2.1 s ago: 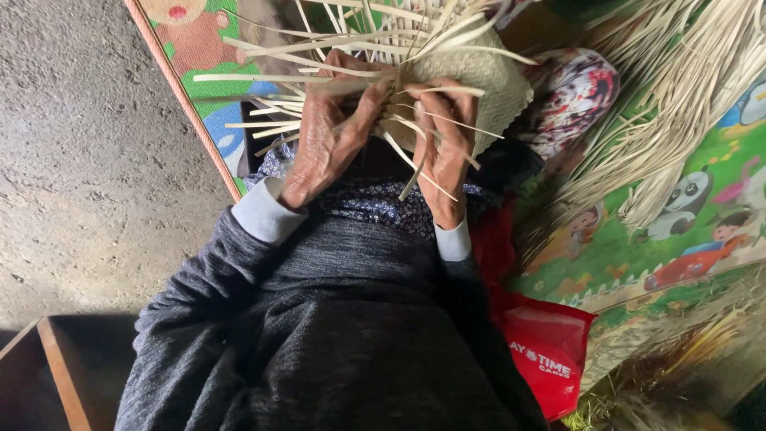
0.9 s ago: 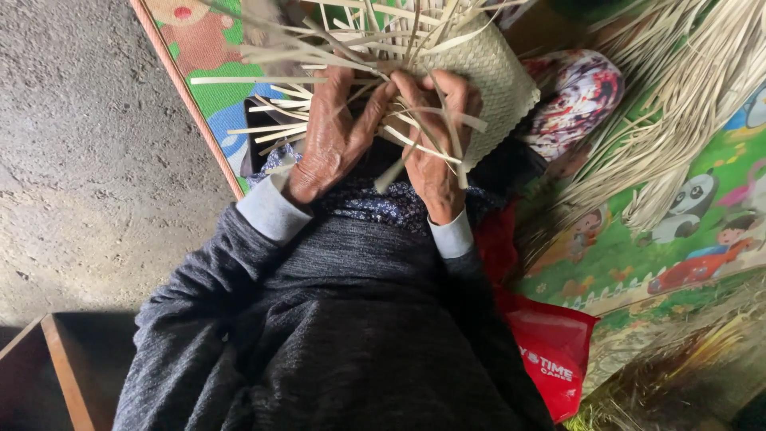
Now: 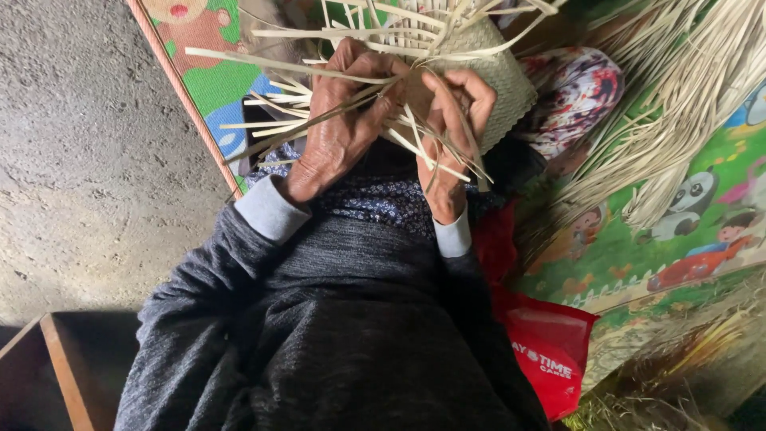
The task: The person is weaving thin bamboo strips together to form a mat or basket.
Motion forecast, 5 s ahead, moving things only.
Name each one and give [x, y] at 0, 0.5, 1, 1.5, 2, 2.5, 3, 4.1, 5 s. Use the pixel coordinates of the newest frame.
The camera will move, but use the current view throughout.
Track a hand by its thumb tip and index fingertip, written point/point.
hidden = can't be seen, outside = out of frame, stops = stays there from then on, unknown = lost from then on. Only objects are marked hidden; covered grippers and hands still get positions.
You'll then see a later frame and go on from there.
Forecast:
partly woven bamboo basket: [448, 67] [451, 69] [452, 67] [453, 66] [455, 63] [451, 63] [452, 68] [451, 67] [463, 56]
left hand: [407, 89]/[407, 74] [412, 92]/[404, 73] [404, 88]/[399, 82] [403, 92]/[401, 83] [401, 91]/[405, 74] [391, 83]/[386, 85] [372, 94]/[348, 81] [371, 118]/[371, 106] [388, 91]/[382, 91]
right hand: [423, 112]/[425, 73] [404, 102]/[413, 76] [413, 98]/[409, 58] [409, 92]/[406, 53] [385, 99]/[405, 74] [417, 92]/[415, 83] [399, 115]/[410, 92] [396, 114]/[406, 82] [409, 90]/[417, 82]

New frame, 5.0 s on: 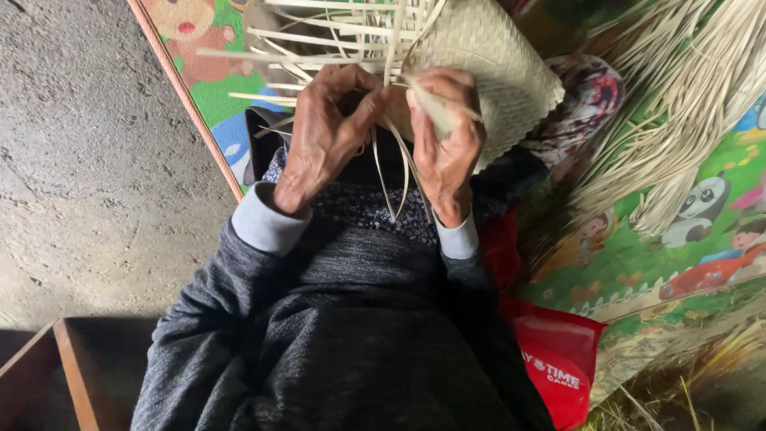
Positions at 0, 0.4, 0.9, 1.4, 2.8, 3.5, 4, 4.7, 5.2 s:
left hand: [388, 98]/[381, 97] [394, 95]/[384, 81] [390, 104]/[385, 85] [388, 103]/[387, 93] [387, 98]/[393, 99] [391, 114]/[397, 103] [397, 105]/[397, 98] [394, 103]/[392, 106] [390, 93]/[387, 106]
right hand: [408, 97]/[416, 89] [395, 123]/[394, 112] [408, 112]/[414, 77] [401, 99]/[408, 79] [407, 85]/[410, 75] [406, 91]/[401, 82] [395, 90]/[397, 76] [405, 101]/[409, 92] [395, 115]/[395, 106]

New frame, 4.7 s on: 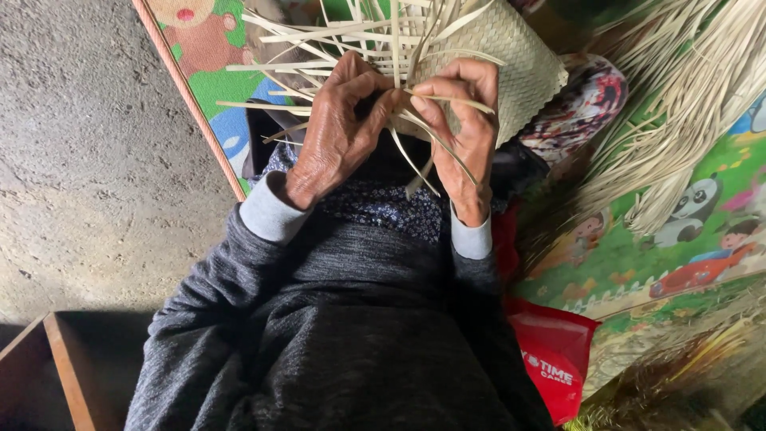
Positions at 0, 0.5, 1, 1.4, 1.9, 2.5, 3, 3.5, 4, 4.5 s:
partly woven bamboo basket: [462, 57] [465, 57] [462, 58] [462, 59] [458, 58] [456, 71] [454, 78] [461, 84] [455, 88] [453, 74]
left hand: [400, 98]/[397, 101] [397, 87]/[392, 101] [393, 98]/[384, 87] [388, 105]/[384, 82] [400, 98]/[391, 88] [402, 122]/[403, 93] [405, 112]/[401, 98] [398, 107]/[390, 111] [384, 102]/[396, 97] [400, 110]/[407, 95]
right hand: [411, 96]/[416, 87] [400, 110]/[401, 101] [403, 96]/[391, 69] [411, 96]/[410, 94] [422, 86]/[425, 76] [484, 137]/[484, 127] [514, 115]/[509, 108] [294, 169]/[304, 153] [294, 168]/[297, 163] [413, 105]/[409, 88]

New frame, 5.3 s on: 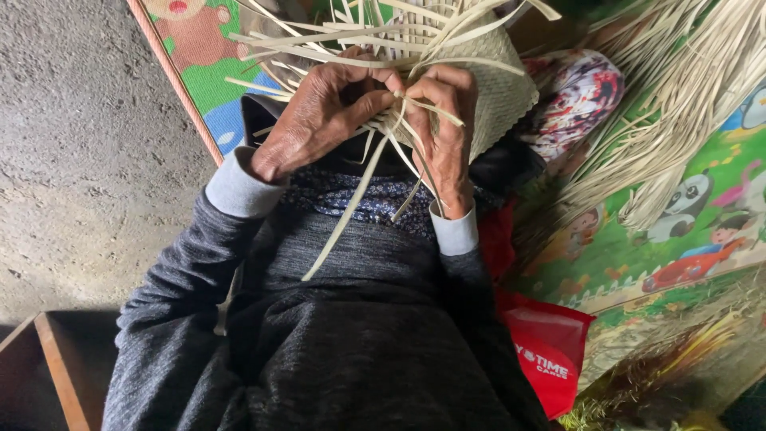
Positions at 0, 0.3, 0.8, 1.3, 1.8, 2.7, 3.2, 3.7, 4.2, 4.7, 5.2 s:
left hand: [393, 106]/[401, 95] [391, 100]/[396, 92] [397, 92]/[394, 93] [403, 108]/[396, 100] [396, 101]/[393, 98] [372, 99]/[388, 100] [381, 116]/[388, 110] [379, 115]/[387, 121] [367, 118]/[376, 102] [366, 113]/[370, 100] [380, 116]/[387, 82]
right hand: [408, 101]/[408, 86] [397, 99]/[401, 89] [410, 120]/[397, 121] [411, 101]/[419, 97] [397, 99]/[397, 83] [395, 124]/[400, 98] [399, 97]/[399, 91] [391, 151]/[379, 158] [388, 130]/[384, 104] [386, 102]/[381, 96] [392, 105]/[388, 98]

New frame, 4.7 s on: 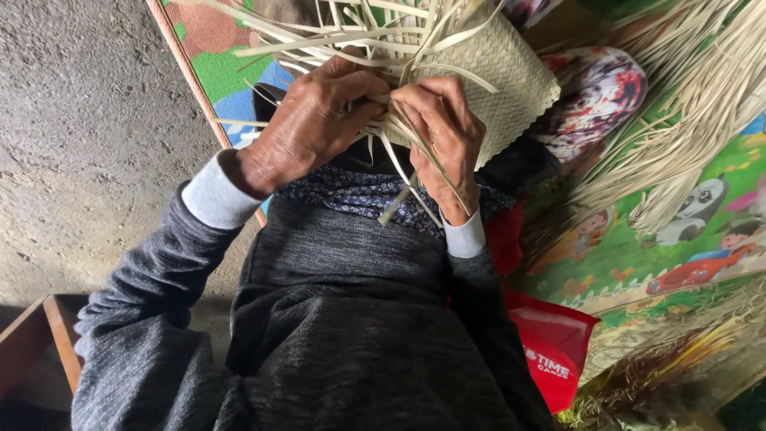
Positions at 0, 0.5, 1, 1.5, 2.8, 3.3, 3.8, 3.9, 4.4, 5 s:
partly woven bamboo basket: [457, 67] [455, 69] [459, 68] [475, 62] [462, 67] [459, 66] [459, 65] [459, 67] [465, 67] [467, 68]
left hand: [376, 109]/[381, 96] [390, 113]/[399, 78] [387, 104]/[387, 104] [390, 121]/[399, 125] [390, 98]/[387, 104] [398, 108]/[393, 119] [392, 106]/[399, 104] [395, 105]/[398, 107] [401, 104]/[398, 114] [400, 112]/[404, 101]
right hand: [397, 99]/[392, 93] [403, 103]/[399, 95] [387, 109]/[399, 91] [392, 129]/[407, 110] [391, 129]/[388, 117] [399, 110]/[407, 69] [391, 104]/[395, 90] [400, 106]/[399, 93] [424, 119]/[413, 103] [405, 111]/[413, 122]

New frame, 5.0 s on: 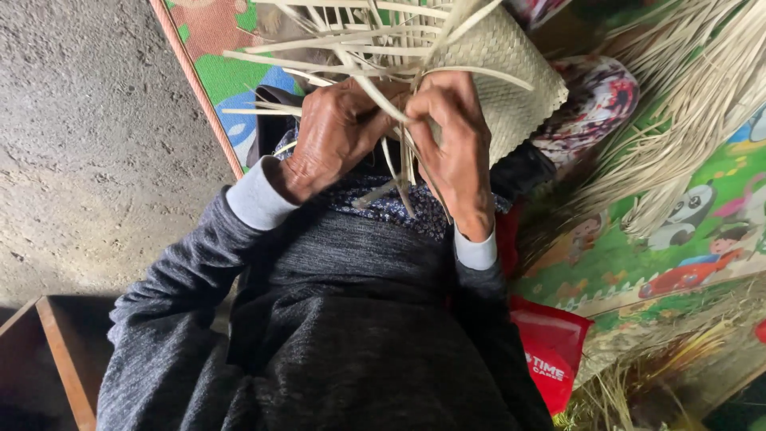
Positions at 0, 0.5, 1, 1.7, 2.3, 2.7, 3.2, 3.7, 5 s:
partly woven bamboo basket: [467, 67] [466, 68] [466, 70] [461, 63] [465, 66] [466, 66] [466, 68] [476, 66] [513, 2]
left hand: [401, 111]/[404, 100] [403, 108]/[397, 119] [370, 128]/[397, 107] [389, 103]/[389, 109] [393, 96]/[404, 91] [392, 101]/[412, 87] [397, 97]/[401, 103] [398, 96]/[406, 75] [429, 40]/[422, 35]
right hand: [405, 109]/[413, 121] [404, 101]/[404, 87] [420, 98]/[407, 87] [397, 105]/[400, 86] [409, 78]/[422, 65] [405, 89]/[422, 48] [420, 86]/[421, 47] [404, 88]/[413, 62] [437, 76]/[437, 62]

